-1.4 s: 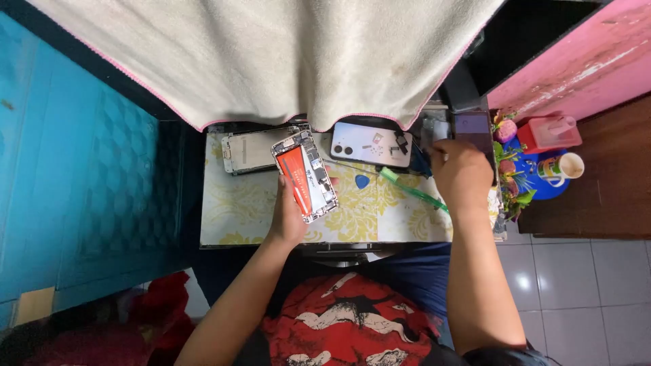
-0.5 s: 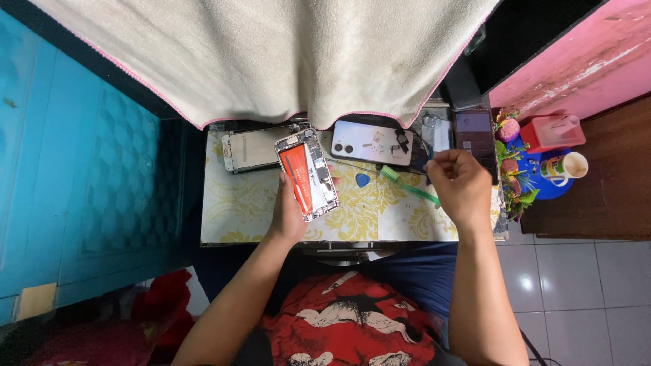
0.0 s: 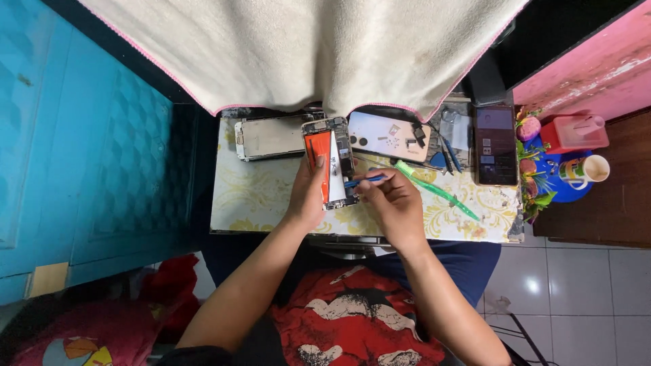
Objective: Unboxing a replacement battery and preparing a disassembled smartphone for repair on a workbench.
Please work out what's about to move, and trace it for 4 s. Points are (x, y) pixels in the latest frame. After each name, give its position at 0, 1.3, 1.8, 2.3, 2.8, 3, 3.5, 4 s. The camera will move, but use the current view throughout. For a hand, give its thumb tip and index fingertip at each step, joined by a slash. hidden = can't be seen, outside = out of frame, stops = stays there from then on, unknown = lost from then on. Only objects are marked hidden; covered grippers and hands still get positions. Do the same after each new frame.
blue pry stick: (365, 181) (364, 168) (363, 168) (357, 167) (358, 168) (358, 167) (364, 157) (356, 152)
left hand: (325, 155)/(326, 140) (311, 157)/(318, 141) (309, 159)/(319, 145) (310, 155)/(328, 144) (315, 157)/(333, 144) (316, 157)/(334, 144) (319, 155)/(332, 147) (318, 145)/(344, 142)
right hand: (362, 184)/(366, 177) (369, 171)/(357, 156) (362, 166)/(354, 162) (361, 168)/(351, 162) (360, 171)/(353, 167) (357, 173)/(351, 167) (371, 156)/(361, 152) (359, 157)/(357, 154)

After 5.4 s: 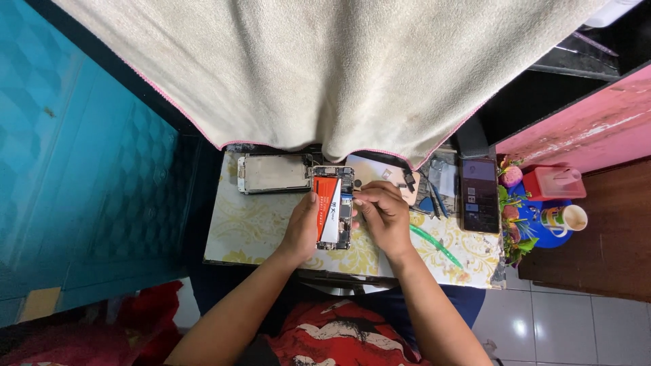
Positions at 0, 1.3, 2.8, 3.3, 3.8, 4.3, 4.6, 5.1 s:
opened phone chassis with red and white battery: (333, 207) (315, 200) (293, 193) (307, 197) stops
blue pry stick: (357, 200) (444, 203) stops
left hand: (321, 194)/(340, 184) (299, 204)/(324, 192) (270, 173)/(304, 168) (291, 175)/(321, 167) (291, 190)/(324, 168) stops
right hand: (356, 199)/(355, 196) (301, 217)/(321, 184) (281, 214)/(305, 192) (293, 216)/(316, 193) stops

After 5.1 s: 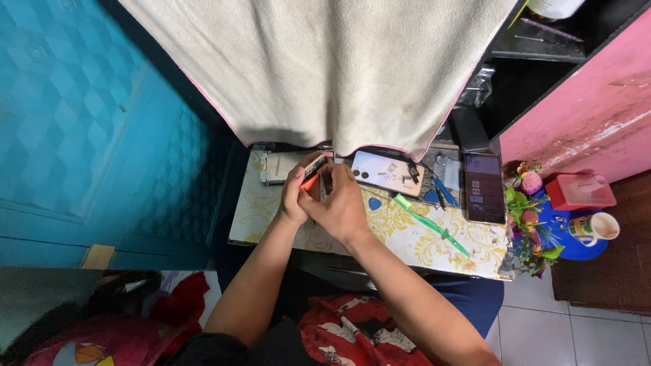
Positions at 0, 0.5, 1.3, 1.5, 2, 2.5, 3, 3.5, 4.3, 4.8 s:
opened phone chassis with red and white battery: (313, 179) (312, 179) (311, 180) (310, 179) (311, 181) (311, 179) (312, 179) (305, 190) (342, 203) (320, 186)
left hand: (301, 169)/(326, 152) (300, 171)/(327, 153) (299, 171)/(326, 153) (299, 171)/(326, 153) (298, 170)/(326, 154) (298, 170)/(326, 154) (298, 170)/(325, 153) (258, 164)/(281, 142) (310, 180)/(334, 175) (300, 161)/(320, 156)
right hand: (301, 194)/(322, 175) (299, 195)/(322, 176) (300, 195)/(320, 176) (299, 194)/(321, 175) (300, 196)/(323, 177) (299, 196)/(320, 178) (299, 195)/(321, 176) (367, 184)/(382, 171) (349, 177)/(345, 170) (339, 211)/(341, 190)

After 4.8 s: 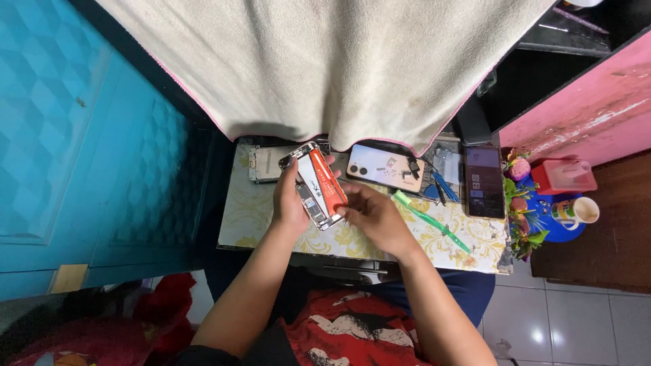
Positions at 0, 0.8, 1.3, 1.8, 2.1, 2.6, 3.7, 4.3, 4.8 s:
opened phone chassis with red and white battery: (317, 186) (320, 187) (310, 173) (298, 180) (296, 180) (306, 206) (295, 192) (322, 198) (321, 196)
left hand: (295, 159)/(316, 152) (299, 163)/(326, 151) (301, 168)/(308, 159) (263, 174)/(295, 154) (269, 182)/(304, 153) (268, 172)/(296, 179) (264, 164)/(302, 146) (316, 173)/(344, 159) (317, 172)/(343, 163)
right hand: (339, 213)/(340, 190) (341, 213)/(342, 200) (304, 187)/(322, 153) (297, 191)/(304, 164) (299, 188)/(300, 178) (292, 187)/(301, 178) (297, 186)/(299, 175) (341, 196)/(328, 186) (341, 198)/(326, 185)

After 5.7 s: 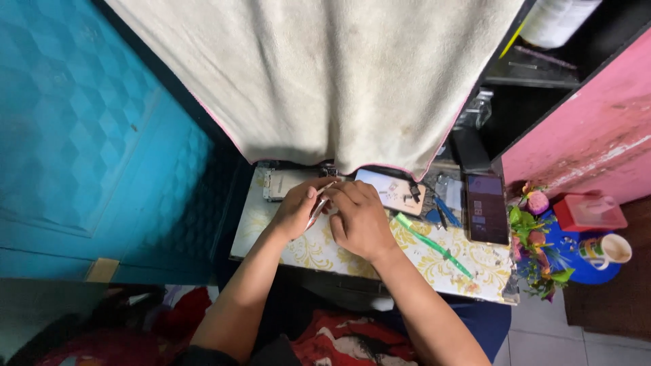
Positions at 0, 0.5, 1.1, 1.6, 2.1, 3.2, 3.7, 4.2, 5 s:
opened phone chassis with red and white battery: (319, 205) (320, 207) (296, 195) (301, 210) (275, 200) (308, 193) (310, 196) (314, 197) (316, 198)
tiny metal phone part: hidden hidden hidden (351, 238) (351, 238) hidden (364, 220) (360, 219) (363, 224)
left hand: (315, 186)/(336, 180) (318, 187)/(337, 181) (260, 166)/(309, 153) (278, 188)/(289, 182) (247, 189)/(248, 193) (321, 203)/(311, 193) (318, 207)/(309, 197) (324, 210)/(315, 200) (322, 211)/(316, 200)
right hand: (341, 212)/(326, 197) (343, 214)/(327, 197) (361, 228)/(351, 214) (432, 226)/(431, 221) (379, 221)/(381, 218) (355, 238)/(354, 238) (367, 223)/(364, 220) (363, 222)/(358, 218) (364, 229)/(365, 219)

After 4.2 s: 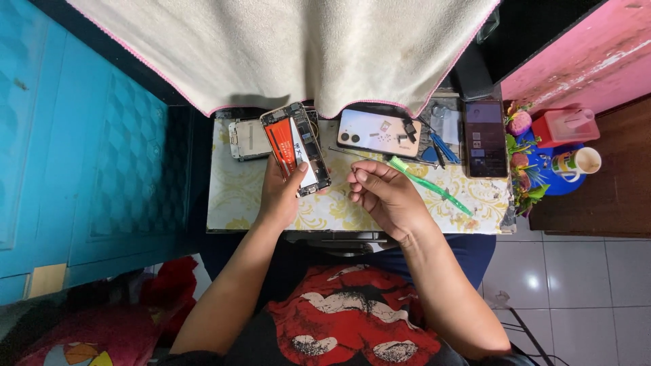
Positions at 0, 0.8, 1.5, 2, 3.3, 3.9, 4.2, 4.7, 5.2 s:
opened phone chassis with red and white battery: (296, 149) (297, 150) (297, 148) (298, 148) (305, 155) (307, 155) (305, 155) (310, 157) (306, 153)
blue triangular opening pick: (368, 167) (368, 167) (368, 167) (368, 167) (328, 153) (322, 147) (320, 148) (325, 151) (329, 153)
tiny metal phone part: (354, 171) (359, 177) (377, 129) hidden hidden hidden hidden hidden hidden
left hand: (310, 164)/(296, 153) (308, 165)/(297, 152) (292, 158)/(289, 140) (275, 158)/(283, 137) (294, 158)/(294, 139) (291, 157)/(296, 139) (289, 154)/(299, 138) (294, 157)/(301, 143) (296, 158)/(302, 149)
right hand: (359, 174)/(352, 169) (361, 182)/(361, 171) (381, 132)/(379, 124) (379, 165)/(380, 159) (336, 153)/(336, 145) (325, 150)/(327, 141) (324, 151)/(330, 144) (327, 152)/(326, 144) (326, 153)/(337, 150)

